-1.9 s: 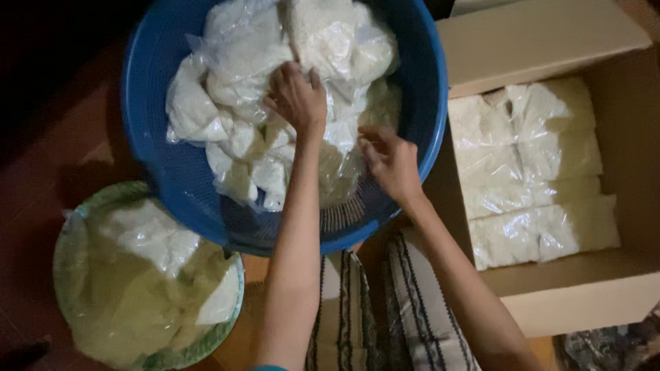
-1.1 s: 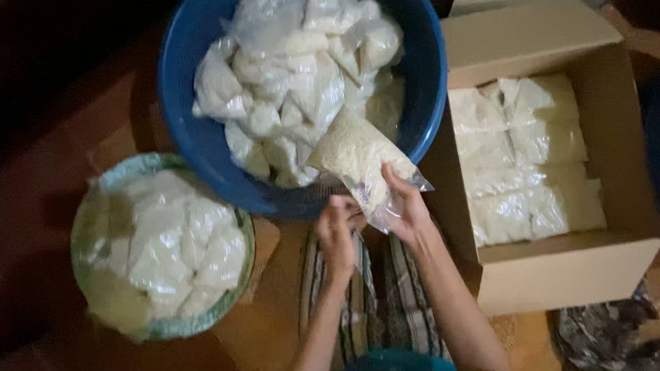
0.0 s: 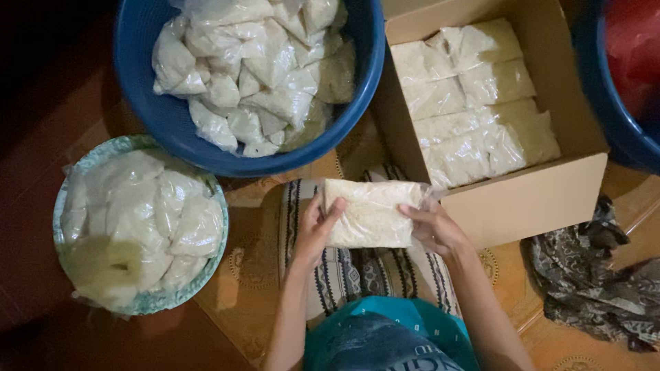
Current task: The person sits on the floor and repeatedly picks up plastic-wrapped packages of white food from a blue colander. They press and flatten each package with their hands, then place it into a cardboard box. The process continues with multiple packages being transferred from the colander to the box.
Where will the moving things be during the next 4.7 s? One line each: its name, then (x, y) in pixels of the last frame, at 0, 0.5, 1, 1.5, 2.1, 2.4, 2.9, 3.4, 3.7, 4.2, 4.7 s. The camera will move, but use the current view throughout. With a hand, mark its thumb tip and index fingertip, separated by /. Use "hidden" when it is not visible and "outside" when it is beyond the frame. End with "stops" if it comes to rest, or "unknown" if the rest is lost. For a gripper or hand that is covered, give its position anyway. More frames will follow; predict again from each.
plastic-wrapped white food package: (371, 213) (376, 211) (413, 202) (451, 166) (444, 130) (442, 128) (435, 116) (431, 125) (444, 131) stops
left hand: (343, 204)/(343, 194) (347, 194)/(350, 184) (364, 193)/(373, 196) (432, 163)/(429, 162) (421, 126)/(406, 122) (421, 139)/(405, 117) (432, 143)/(416, 114) (388, 154)/(380, 135) (332, 151)/(328, 135) (293, 119)/(295, 107) (289, 117)/(292, 112)
right hand: (405, 203)/(397, 199) (406, 206)/(407, 193) (429, 205)/(440, 208) (474, 162)/(490, 156) (487, 116)/(482, 115) (485, 116)/(478, 114) (426, 132)/(445, 98) (421, 142)/(441, 104) (374, 110)/(379, 86) (302, 136)/(300, 111) (304, 137)/(300, 117)

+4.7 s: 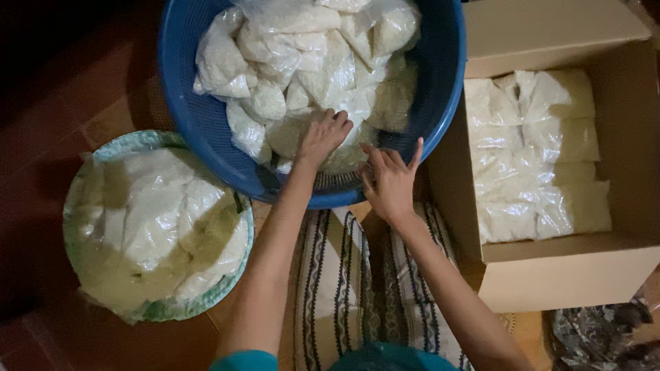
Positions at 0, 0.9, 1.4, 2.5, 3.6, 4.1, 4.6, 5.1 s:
plastic-wrapped white food package: (345, 147) (391, 223) (416, 259) (404, 246) (419, 285) (443, 272) (525, 202) (534, 171)
left hand: (338, 130)/(341, 125) (411, 278)/(426, 257) (464, 324)/(442, 248) (504, 360)/(514, 302) (411, 253)/(389, 225) (444, 251)/(462, 241) (521, 200)/(510, 208) (517, 177)/(511, 163)
right hand: (362, 169)/(364, 147) (443, 186)/(383, 198) (473, 245)/(422, 230) (443, 264)/(463, 252) (506, 277)/(425, 275) (534, 235)/(453, 252) (591, 193)/(594, 191) (588, 162)/(618, 146)

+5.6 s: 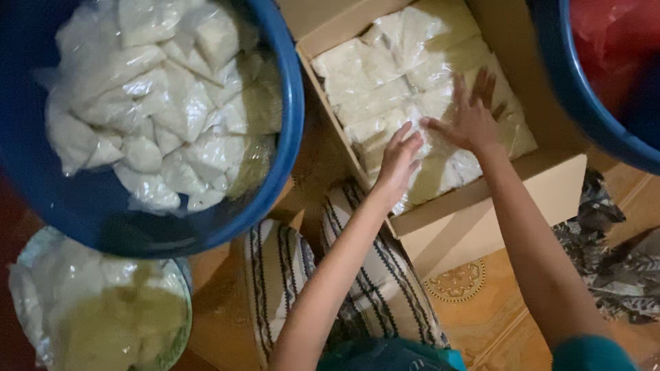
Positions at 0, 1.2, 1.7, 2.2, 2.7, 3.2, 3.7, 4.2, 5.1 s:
plastic-wrapped white food package: (454, 111) (468, 115) stops
plastic-wrapped white food package: (142, 153) (142, 153) (137, 153) (160, 212) (304, 265) (299, 287) (305, 310) (310, 305) (326, 296)
left hand: (418, 136)/(411, 122) (156, 172)/(146, 174) (154, 162)/(146, 157) (199, 249)/(189, 220) (329, 339)/(288, 290) (301, 311)/(280, 289) (309, 314)/(252, 270) (340, 311)/(291, 256) (365, 356)/(340, 299)
right hand: (428, 124)/(463, 77) (190, 214)/(189, 198) (195, 207)/(198, 191) (205, 183)/(185, 208) (349, 240)/(300, 244) (347, 247)/(282, 269) (353, 249)/(291, 257) (350, 254)/(300, 247) (371, 255)/(309, 249)

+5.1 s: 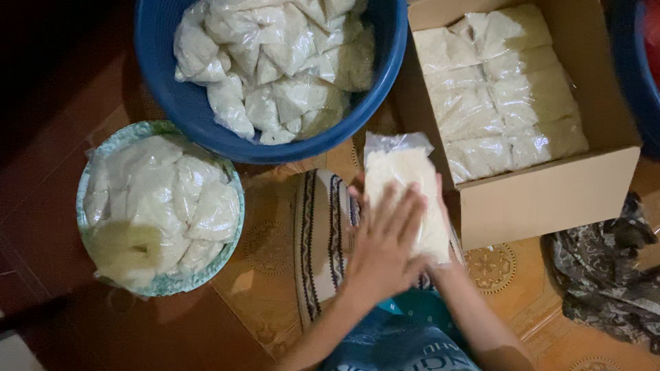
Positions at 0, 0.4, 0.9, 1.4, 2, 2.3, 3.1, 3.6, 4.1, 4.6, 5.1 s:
plastic-wrapped white food package: (406, 200) (407, 201) (407, 198) (407, 220) (397, 244) (408, 219) (470, 85) (457, 84) stops
left hand: (435, 255)/(424, 197) (452, 291)/(450, 232) (437, 276)/(431, 217) (372, 174)/(348, 135) (363, 200)/(379, 207) (359, 183)/(376, 186) (428, 91)/(436, 91) (448, 95)/(426, 86) (399, 119)/(392, 101) (296, 99)/(289, 87) (292, 85)/(295, 76)
right hand: (446, 179)/(393, 163) (455, 171)/(384, 165) (460, 173)/(390, 162) (464, 189)/(394, 182) (438, 195)/(381, 217) (485, 182)/(415, 200) (497, 79)/(516, 66) (483, 83)/(493, 61) (434, 84)/(458, 57) (320, 119)/(321, 85) (333, 114)/(338, 93)

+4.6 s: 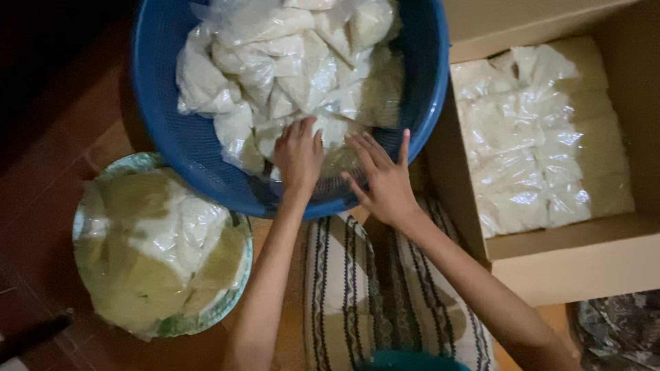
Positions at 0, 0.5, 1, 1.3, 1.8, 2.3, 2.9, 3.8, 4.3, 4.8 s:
plastic-wrapped white food package: (292, 115) (292, 113) (340, 177) (398, 241) (458, 276) (467, 298) (465, 292) (447, 294) (447, 306) (445, 285)
left hand: (318, 134)/(311, 122) (314, 114)/(317, 104) (349, 184)/(351, 181) (468, 305)/(462, 273) (494, 348)/(459, 276) (470, 357)/(437, 282) (476, 354)/(431, 261) (482, 327)/(425, 241) (493, 338)/(448, 249) (484, 363)/(444, 288)
right hand: (347, 174)/(351, 136) (363, 170)/(370, 144) (401, 162)/(361, 158) (426, 209)/(376, 189) (481, 243)/(423, 215) (476, 268)/(421, 231) (494, 265)/(447, 227) (490, 256)/(437, 227) (485, 294)/(436, 241) (394, 284)/(400, 239)

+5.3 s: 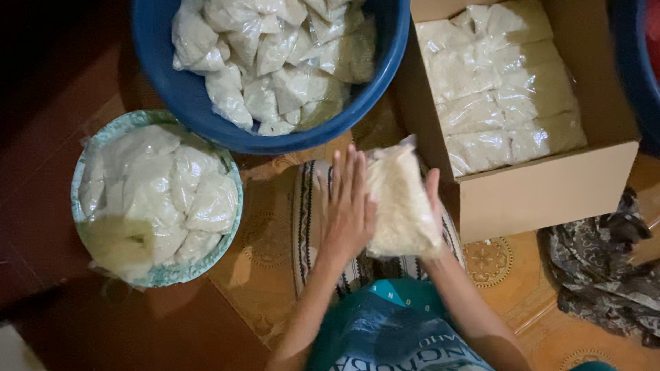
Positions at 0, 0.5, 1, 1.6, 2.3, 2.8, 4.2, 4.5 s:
plastic-wrapped white food package: (399, 202) (387, 215) (410, 194) (398, 212) (375, 184) (395, 199) (390, 207) (402, 186)
left hand: (374, 194)/(360, 154) (425, 203)/(407, 155) (433, 241)/(402, 184) (437, 246)/(413, 190) (386, 207)/(363, 171) (363, 198)/(373, 190) (377, 182)/(367, 142) (439, 245)/(418, 188)
right hand: (438, 169)/(379, 163) (419, 182)/(374, 164) (447, 164)/(394, 150) (435, 177)/(380, 176) (392, 164)/(398, 136) (416, 169)/(370, 170) (425, 177)/(389, 168) (433, 161)/(384, 147)

